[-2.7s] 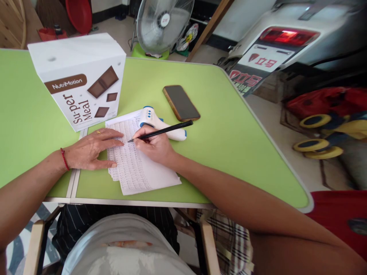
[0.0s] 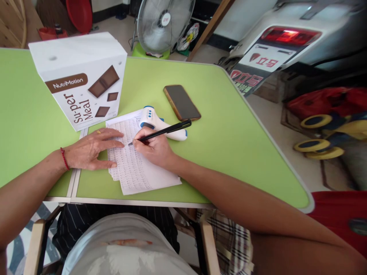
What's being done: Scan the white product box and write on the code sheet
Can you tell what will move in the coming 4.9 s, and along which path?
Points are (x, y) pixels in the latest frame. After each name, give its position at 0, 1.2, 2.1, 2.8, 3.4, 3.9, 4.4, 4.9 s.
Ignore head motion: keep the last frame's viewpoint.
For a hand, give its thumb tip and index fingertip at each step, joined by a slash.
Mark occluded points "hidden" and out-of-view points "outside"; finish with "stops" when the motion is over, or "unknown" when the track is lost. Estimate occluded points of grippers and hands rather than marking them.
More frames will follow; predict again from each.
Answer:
white NutriMotion product box: (81, 78) (81, 78) (81, 78) (81, 78) (81, 81) (81, 82) (106, 102) (108, 102)
black pen: (160, 133) (162, 133) (162, 131) (166, 134) (153, 159) stops
white and blue handheld scanner gun: (161, 125) (161, 125) (161, 125) (161, 125) (154, 122) (160, 111) (137, 147) (136, 148)
right hand: (134, 142)/(137, 145) (136, 142)/(138, 145) (137, 141)/(140, 143) (140, 140)/(140, 142) (153, 132)/(148, 121) (147, 133)/(151, 121) (125, 163)/(128, 160) (123, 163)/(128, 162)

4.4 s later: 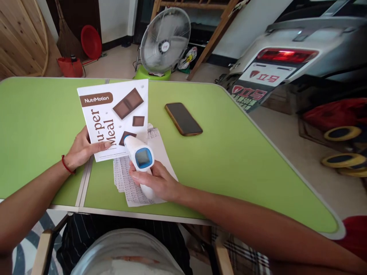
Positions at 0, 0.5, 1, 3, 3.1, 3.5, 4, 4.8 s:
white NutriMotion product box: (115, 119) (116, 120) (116, 120) hidden hidden (93, 103) stops
black pen: (158, 172) (158, 172) (158, 172) (158, 172) (158, 172) (158, 172) (159, 173) (167, 143)
white and blue handheld scanner gun: (141, 160) (140, 161) (141, 160) (160, 132) (160, 133) (158, 136) (162, 140) (162, 140)
right hand: (130, 174)/(133, 172) (129, 174)/(134, 174) (129, 173)/(134, 174) (155, 143)/(155, 134) (155, 143)/(156, 134) (157, 144)/(158, 137) (149, 157)/(144, 156) (139, 154)/(140, 150)

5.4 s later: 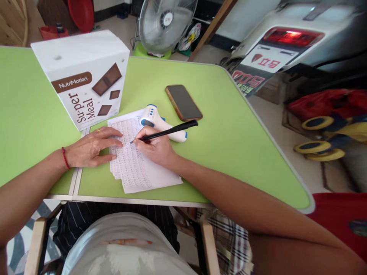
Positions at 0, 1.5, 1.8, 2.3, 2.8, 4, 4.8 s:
black pen: (164, 133) (163, 134) (163, 135) (168, 140) (165, 137) stops

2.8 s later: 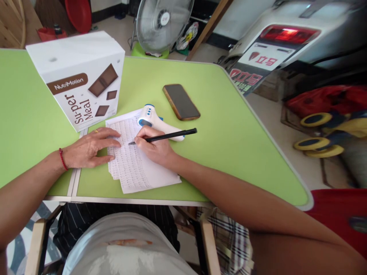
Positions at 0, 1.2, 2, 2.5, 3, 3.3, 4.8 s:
black pen: (163, 137) (165, 136) (165, 136) (163, 139) (163, 138) (164, 138) (152, 144)
left hand: (114, 158)/(121, 148) (114, 158)/(120, 149) (114, 158)/(121, 148) (114, 158)/(122, 148) (114, 157)/(121, 149) (114, 158)/(121, 148) (89, 126)/(74, 100)
right hand: (136, 138)/(141, 144) (137, 139)/(141, 144) (137, 139)/(141, 144) (135, 142)/(141, 146) (136, 141)/(141, 146) (137, 140)/(142, 145) (148, 130)/(156, 113)

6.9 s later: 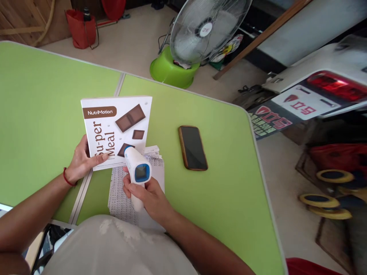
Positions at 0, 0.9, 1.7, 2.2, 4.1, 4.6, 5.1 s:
white NutriMotion product box: (116, 131) (117, 131) (116, 131) (116, 131) (102, 112) stops
black pen: hidden hidden hidden hidden (151, 192) (163, 184) (169, 174)
white and blue handheld scanner gun: (137, 172) (135, 173) (136, 172) (136, 173) (171, 163) stops
right hand: (127, 185)/(129, 186) (125, 186)/(128, 189) (125, 186)/(126, 186) (125, 186)/(126, 183) (140, 176)/(138, 168) (144, 171)/(139, 166) (147, 165)/(143, 160)

